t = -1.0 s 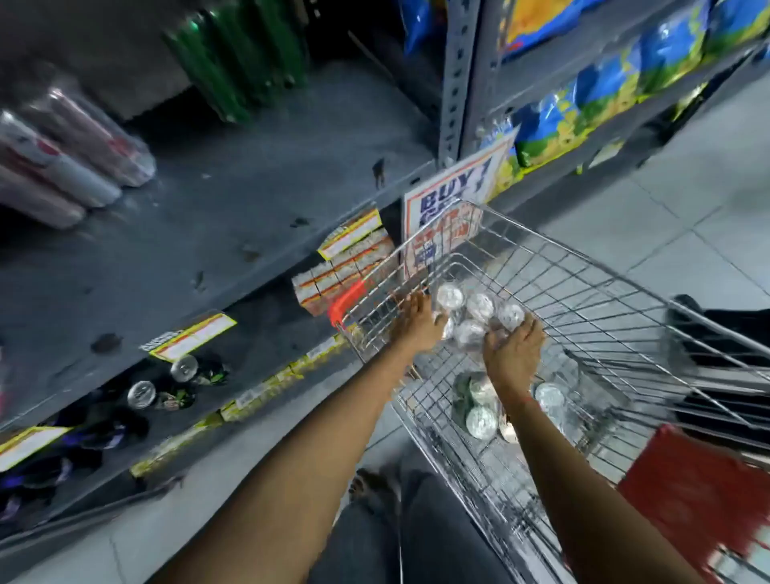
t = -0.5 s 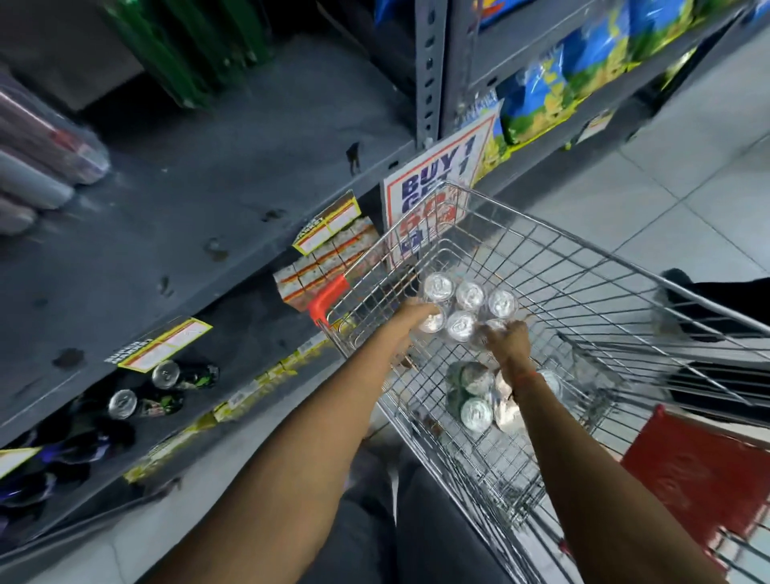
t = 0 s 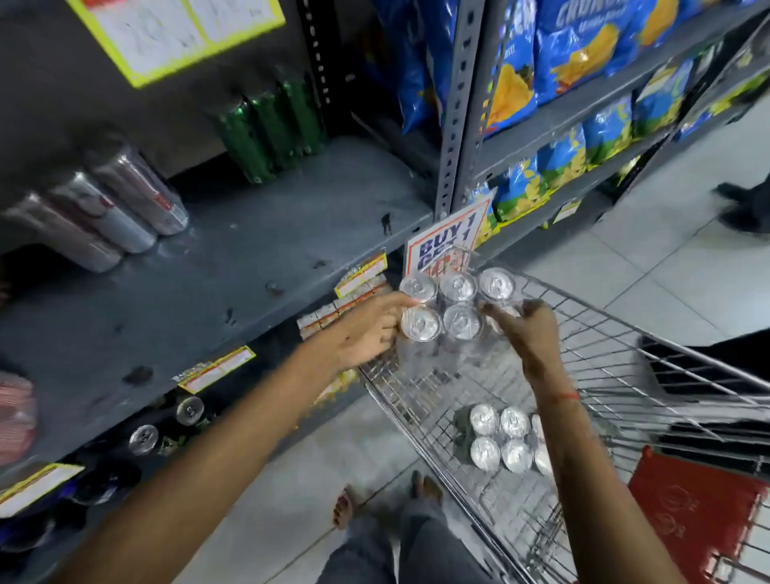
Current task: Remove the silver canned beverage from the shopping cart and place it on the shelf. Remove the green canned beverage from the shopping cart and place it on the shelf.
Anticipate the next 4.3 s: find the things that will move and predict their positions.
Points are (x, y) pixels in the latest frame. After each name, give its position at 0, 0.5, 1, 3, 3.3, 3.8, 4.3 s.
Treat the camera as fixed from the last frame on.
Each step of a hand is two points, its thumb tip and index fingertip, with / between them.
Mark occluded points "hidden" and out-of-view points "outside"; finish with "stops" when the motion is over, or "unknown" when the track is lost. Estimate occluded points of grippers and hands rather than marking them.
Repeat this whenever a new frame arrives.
silver Diet Coke six-pack: (457, 318) (327, 228) (193, 278) (148, 306) stops
green can six-pack: (505, 438) (505, 438) hidden (509, 431) (485, 377) (364, 233) (321, 186)
left hand: (424, 307)/(425, 310) (149, 190)/(218, 203) outside (498, 431)/(484, 429) (460, 371)/(439, 374) (313, 214)/(306, 256) (291, 191)/(289, 208)
right hand: (480, 301)/(505, 315) (316, 175)/(343, 187) (123, 238)/(150, 247) (508, 417)/(535, 438) (491, 360)/(516, 382) (392, 169)/(418, 168) (331, 122)/(355, 124)

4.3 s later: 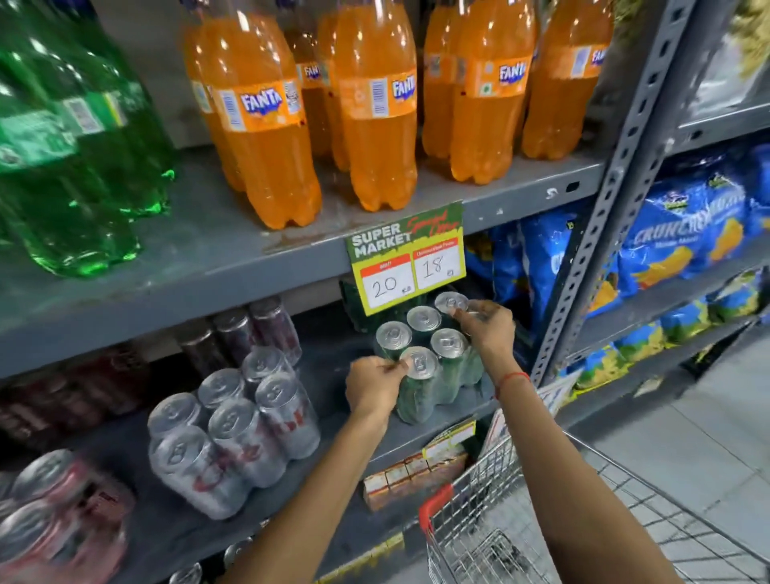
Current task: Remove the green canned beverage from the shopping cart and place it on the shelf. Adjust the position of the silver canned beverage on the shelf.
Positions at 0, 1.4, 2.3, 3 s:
silver Diet Coke six-pack: (233, 434) (233, 434) (233, 434) (287, 414)
green can six-pack: (433, 356) (447, 357) stops
left hand: (409, 359)/(404, 373) (440, 408)/(418, 402) (276, 439)/(195, 424) (239, 491)/(206, 474)
right hand: (448, 307)/(464, 306) (512, 345)/(476, 349) (342, 391)/(351, 355) (285, 441)/(301, 421)

